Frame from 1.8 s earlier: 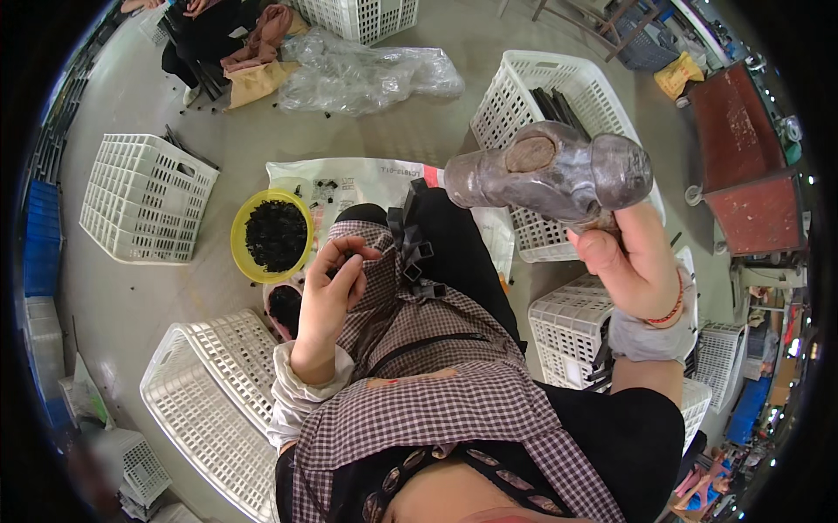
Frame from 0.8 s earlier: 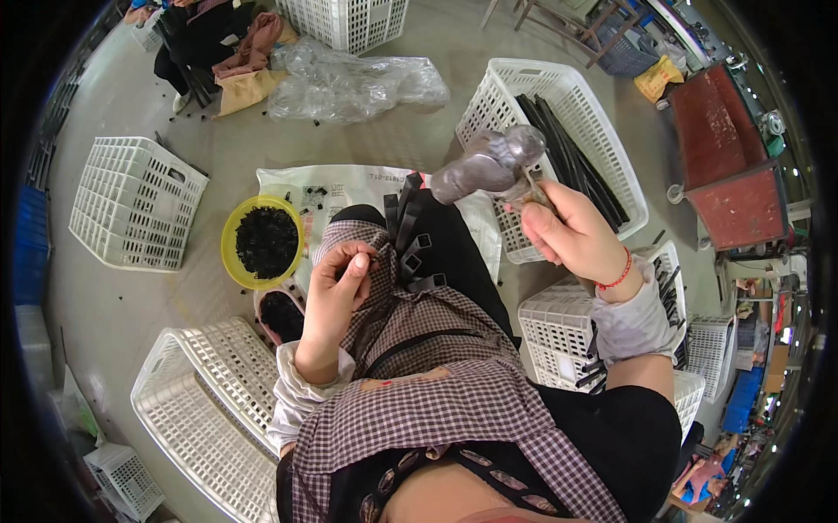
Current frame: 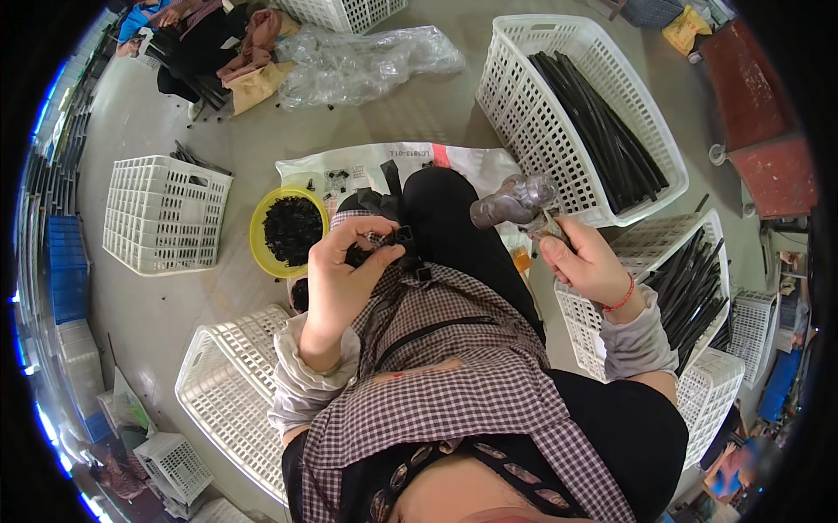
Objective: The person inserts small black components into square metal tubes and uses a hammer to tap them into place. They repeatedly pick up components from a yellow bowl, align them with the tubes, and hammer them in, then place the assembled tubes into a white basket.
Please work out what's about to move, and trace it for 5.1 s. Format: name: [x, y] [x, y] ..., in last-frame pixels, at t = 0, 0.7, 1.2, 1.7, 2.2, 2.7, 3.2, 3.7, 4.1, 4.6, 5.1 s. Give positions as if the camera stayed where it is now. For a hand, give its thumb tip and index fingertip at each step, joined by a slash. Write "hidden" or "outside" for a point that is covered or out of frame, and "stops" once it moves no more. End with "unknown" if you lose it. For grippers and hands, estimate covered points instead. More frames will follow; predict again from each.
ball-peen hammer with wooden handle: [534, 216] [531, 214] [520, 219] [520, 220] [521, 222] [517, 222] [535, 192] [499, 196] [519, 227] [525, 227] [519, 230]
small black plastic end cap: [388, 241] [323, 211] hidden hidden hidden hidden hidden hidden hidden hidden hidden
small black plastic end cap: hidden hidden [352, 230] [393, 239] [408, 231] [402, 226] [402, 226] [402, 226] [402, 226] hidden hidden
small black plastic end cap: hidden hidden hidden hidden hidden hidden hidden hidden [380, 258] [403, 257] [401, 255]
left hand: [396, 251]/[387, 229] [346, 200]/[338, 198] [356, 231]/[357, 208] [392, 255]/[398, 226] [405, 248]/[408, 219] [395, 255]/[388, 211] [356, 247]/[353, 235] [362, 251]/[377, 244] [388, 267]/[372, 247] [396, 271]/[402, 245] [384, 274]/[368, 233]
right hand: [540, 241]/[542, 245] [538, 239]/[540, 247] [526, 245]/[531, 251] [527, 248]/[534, 251] [528, 249]/[533, 250] [523, 253]/[531, 245] [515, 250]/[520, 206] [507, 234]/[521, 223] [526, 260]/[531, 246] [533, 257]/[538, 247] [526, 268]/[534, 242]

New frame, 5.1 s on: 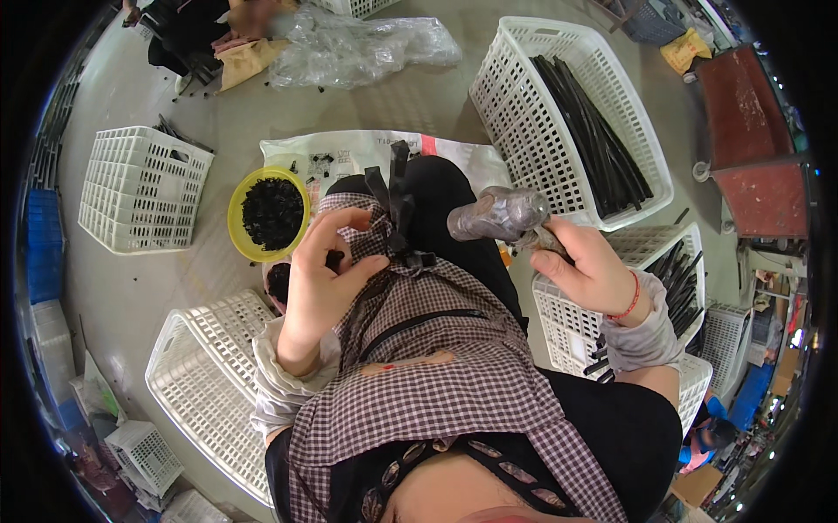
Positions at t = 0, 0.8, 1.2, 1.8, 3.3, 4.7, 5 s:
ball-peen hammer with wooden handle: [522, 226] [481, 200] [528, 228] [532, 237] [630, 241] [522, 229] [502, 208]
small black plastic end cap: hidden hidden [363, 264] [386, 264] hidden hidden hidden
left hand: [379, 262]/[366, 218] [357, 249]/[357, 241] [374, 272]/[369, 254] [383, 278]/[378, 248] [390, 284]/[357, 225] [418, 187]/[378, 199] [422, 183]/[391, 185]
right hand: [529, 264]/[535, 239] [490, 245]/[492, 212] [531, 260]/[533, 244] [538, 266]/[533, 249] [617, 278]/[608, 233] [514, 249]/[521, 228] [493, 246]/[507, 181]

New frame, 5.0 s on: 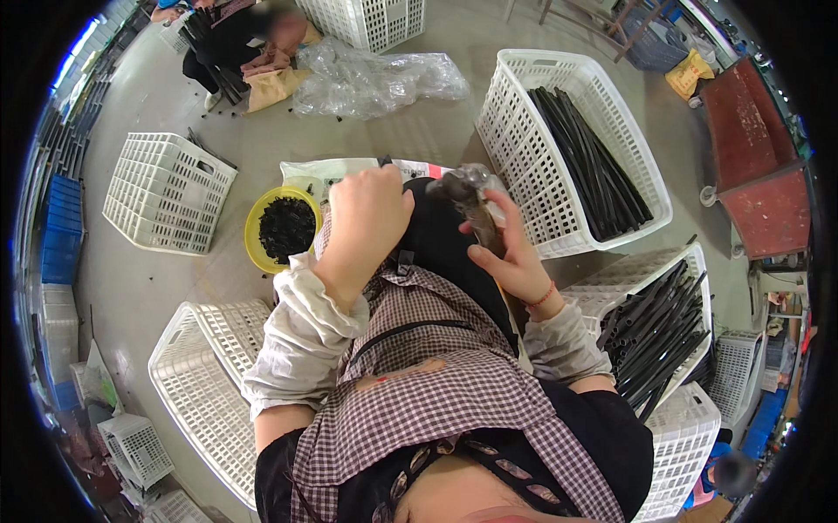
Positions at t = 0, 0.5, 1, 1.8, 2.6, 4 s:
ball-peen hammer with wooden handle: [479, 216] [402, 182] [393, 188] [388, 193] stops
bundle of black square metal tubes: [395, 222] [396, 236] [387, 244] [386, 247] [384, 252] [379, 240]
left hand: [409, 193]/[382, 194] [411, 212]/[399, 203] [397, 226]/[372, 216] [378, 235]/[396, 213] [375, 228]/[388, 214] [378, 224]/[388, 191]
right hand: [471, 250]/[485, 192] [394, 235]/[389, 207] [385, 242]/[382, 227] [381, 241]/[384, 223] [380, 232]/[382, 220] [376, 228]/[380, 219]

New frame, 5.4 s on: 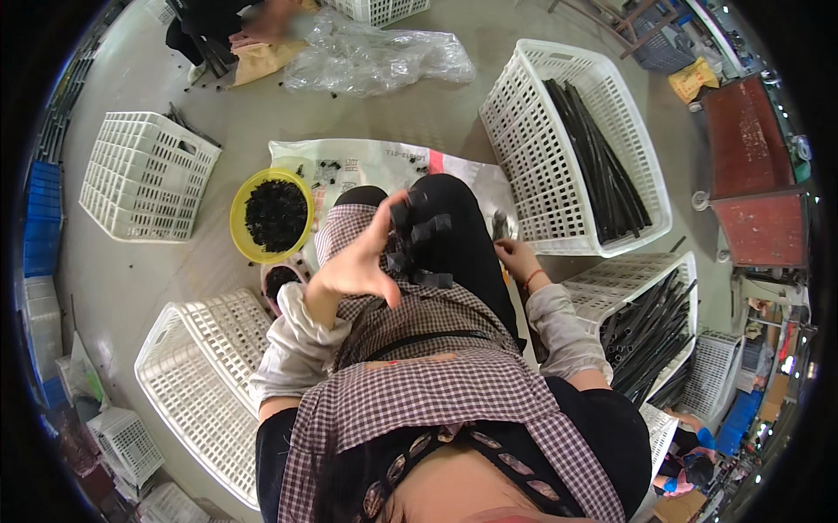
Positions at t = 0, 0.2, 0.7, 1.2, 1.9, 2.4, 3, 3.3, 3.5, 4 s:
bundle of black square metal tubes: [416, 242] [429, 249] [426, 225] [432, 235] [459, 241] [490, 200] [615, 221] [591, 230] [593, 212] [572, 155]
left hand: [392, 316]/[411, 189] [445, 294]/[420, 201] [446, 244]/[431, 204] [447, 246]/[430, 216] [549, 366]/[558, 359] [537, 352]/[555, 351] [432, 273]/[436, 250] [424, 250]/[410, 246] [464, 314]/[438, 312] [423, 273]/[406, 282]
right hand: [492, 248]/[494, 246] [491, 262]/[494, 261] [497, 235]/[496, 228] [446, 226]/[426, 241] [465, 221]/[433, 226] [495, 242]/[482, 176] [605, 232]/[612, 182] [590, 246]/[590, 206] [591, 213]/[593, 182] [566, 155]/[575, 145]

